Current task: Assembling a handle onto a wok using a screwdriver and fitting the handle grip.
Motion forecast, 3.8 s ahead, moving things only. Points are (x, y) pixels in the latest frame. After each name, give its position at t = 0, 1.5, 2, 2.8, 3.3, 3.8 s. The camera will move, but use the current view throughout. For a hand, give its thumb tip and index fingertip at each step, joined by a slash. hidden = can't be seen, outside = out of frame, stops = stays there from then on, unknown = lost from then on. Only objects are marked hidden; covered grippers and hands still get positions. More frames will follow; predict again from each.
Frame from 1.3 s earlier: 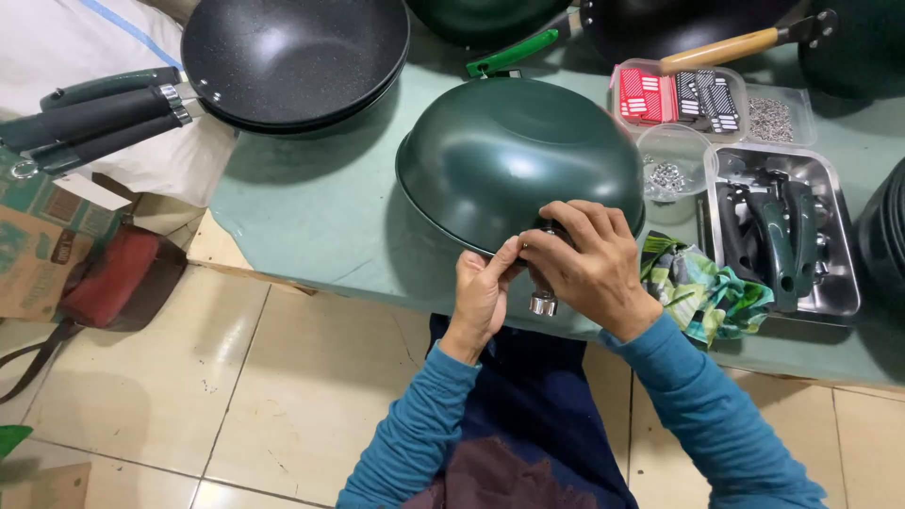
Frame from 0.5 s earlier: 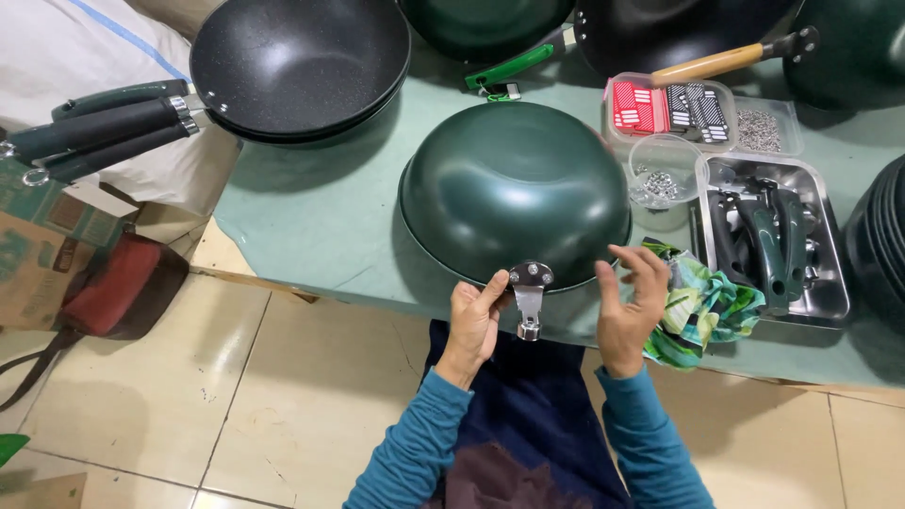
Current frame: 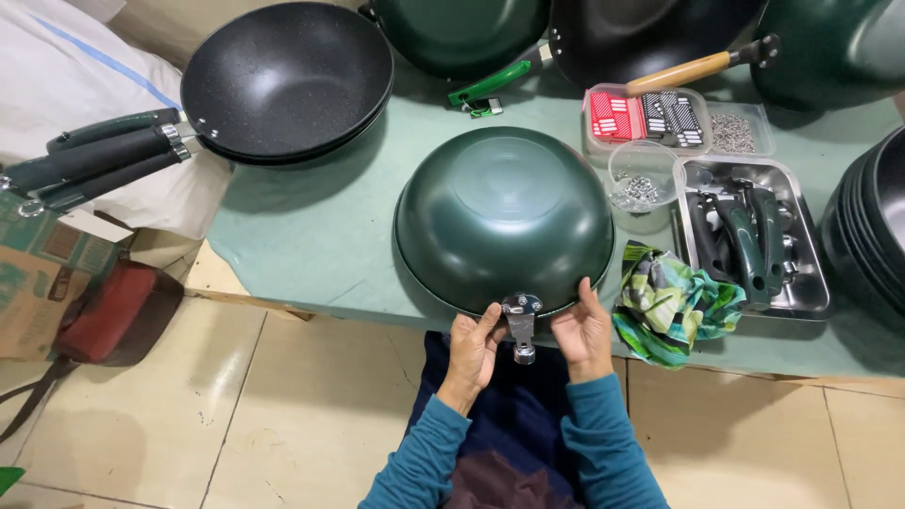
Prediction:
green wok with black interior and metal handle bracket: (503, 222) (541, 199) (546, 181) (489, 160) (498, 190) (496, 198)
left hand: (499, 307)/(495, 295) (499, 231)/(475, 194) (479, 218)/(463, 183) (427, 215)/(443, 196) (408, 220)/(464, 219) (416, 241)/(453, 234)
right hand: (585, 276)/(584, 259) (580, 255)/(585, 237) (560, 239)/(565, 220) (464, 212)/(456, 207) (423, 210)/(420, 198) (400, 223)/(404, 225)

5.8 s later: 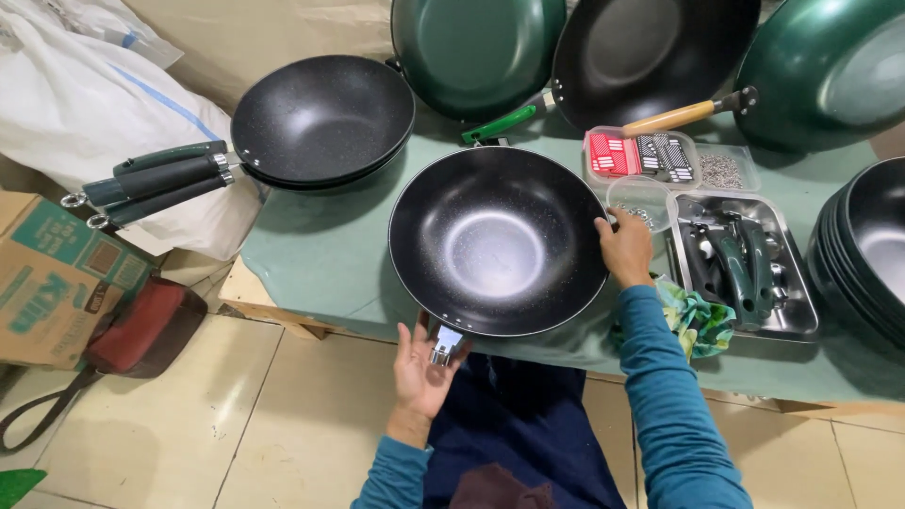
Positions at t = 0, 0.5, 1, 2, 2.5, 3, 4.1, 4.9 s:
green wok with black interior and metal handle bracket: (499, 240) (505, 240) (516, 249) stops
green patterned cloth: (693, 320) (693, 320) (693, 320) (693, 320) (693, 320) (686, 318) (667, 294) (660, 286)
yellow-handled screwdriver: hidden hidden hidden hidden hidden hidden (689, 335) (713, 368)
left hand: (398, 320)/(428, 300) (378, 303)/(410, 282) (369, 259)/(408, 237) (398, 241)/(440, 234) (372, 270)/(368, 255) (659, 310)/(669, 281) (656, 331)/(671, 308) (657, 324)/(672, 300)
right hand: (598, 219)/(608, 209) (603, 271)/(605, 252) (560, 328)/(569, 312) (556, 342)/(565, 326) (599, 335)/(624, 313) (673, 336)/(744, 312) (677, 340)/(695, 332) (728, 422)/(744, 408)

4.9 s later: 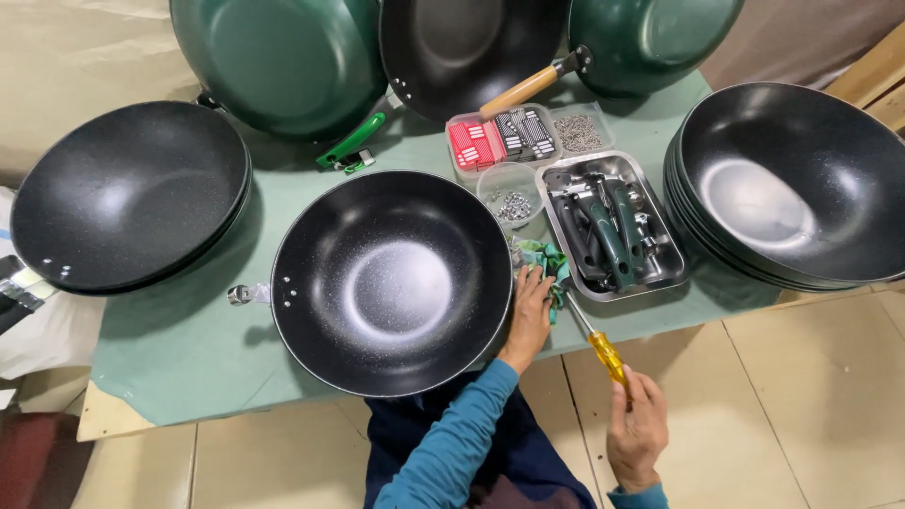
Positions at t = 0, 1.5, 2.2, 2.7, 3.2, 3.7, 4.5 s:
yellow-handled screwdriver: (597, 339) (378, 292) (347, 278) (344, 275) (337, 274) stops
left hand: (548, 302)/(554, 276) (232, 335)/(225, 324) (243, 290)/(261, 292) (249, 293)/(265, 293) stops
right hand: (619, 387)/(628, 370) (409, 295)/(411, 288) (379, 279)/(379, 263) (374, 276)/(376, 259) (378, 279)/(358, 253) (369, 265)/(365, 250) (376, 258)/(375, 246)

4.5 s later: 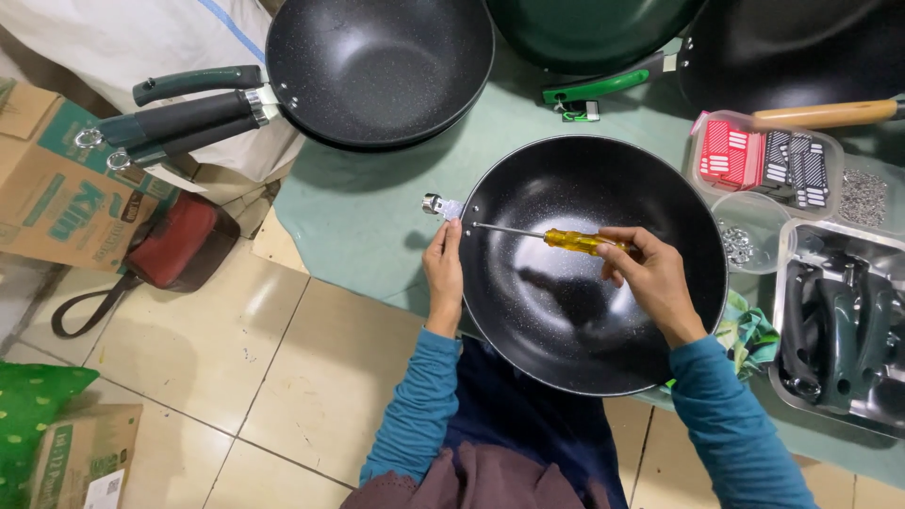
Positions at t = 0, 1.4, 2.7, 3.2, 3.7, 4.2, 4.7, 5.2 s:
right hand: (598, 248)/(599, 233) (601, 264)/(607, 244) (603, 254)/(601, 252) (602, 261)/(606, 243) (607, 274)/(610, 237) (600, 264)/(605, 243) (611, 259)/(612, 241) (612, 263)/(615, 238)

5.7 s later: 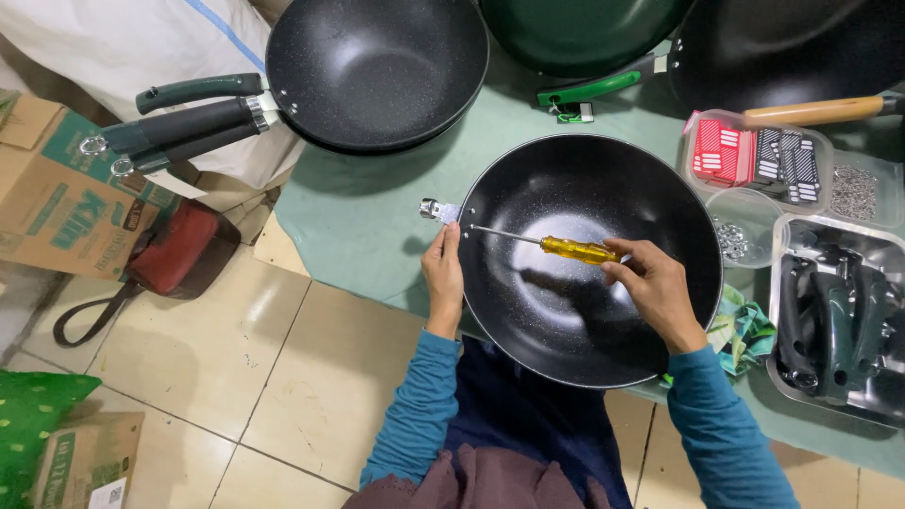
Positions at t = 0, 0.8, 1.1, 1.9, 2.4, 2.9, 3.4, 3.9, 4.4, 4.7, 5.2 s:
left hand: (457, 223)/(456, 219) (456, 222)/(456, 220) (456, 225)/(456, 221) (456, 225)/(457, 221) (455, 225)/(454, 221) (455, 225)/(460, 222) (457, 227)/(474, 228) (454, 229)/(470, 228) (458, 225)/(476, 230) (457, 226)/(473, 231) (453, 229)/(469, 227)

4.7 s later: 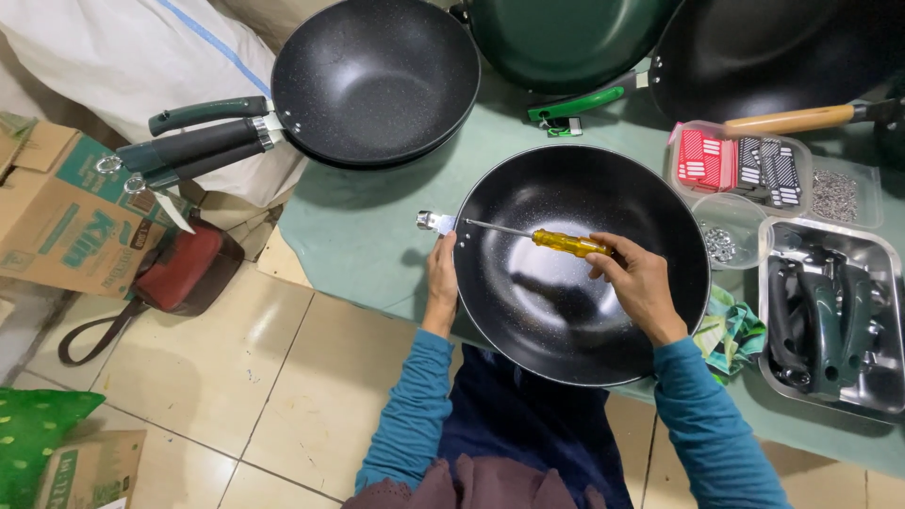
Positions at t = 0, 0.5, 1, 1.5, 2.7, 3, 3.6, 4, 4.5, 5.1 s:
yellow-handled screwdriver: (537, 236) (538, 239) (539, 240) (538, 238) (539, 237) (537, 238) (540, 238) (557, 249) (534, 252) (533, 250)
left hand: (452, 232)/(468, 237) (449, 235)/(464, 234) (451, 236)/(464, 231) (448, 240)/(461, 234) (447, 241)/(457, 234) (451, 236)/(460, 226) (447, 237)/(460, 232) (444, 251)/(453, 243) stops
right hand: (589, 255)/(593, 236) (594, 268)/(593, 235) (595, 256)/(594, 244) (593, 266)/(598, 238) (594, 262)/(598, 239) (592, 262)/(598, 236) (592, 260)/(595, 238) (612, 266)/(612, 244) (591, 266)/(590, 244) (590, 262)/(588, 240)

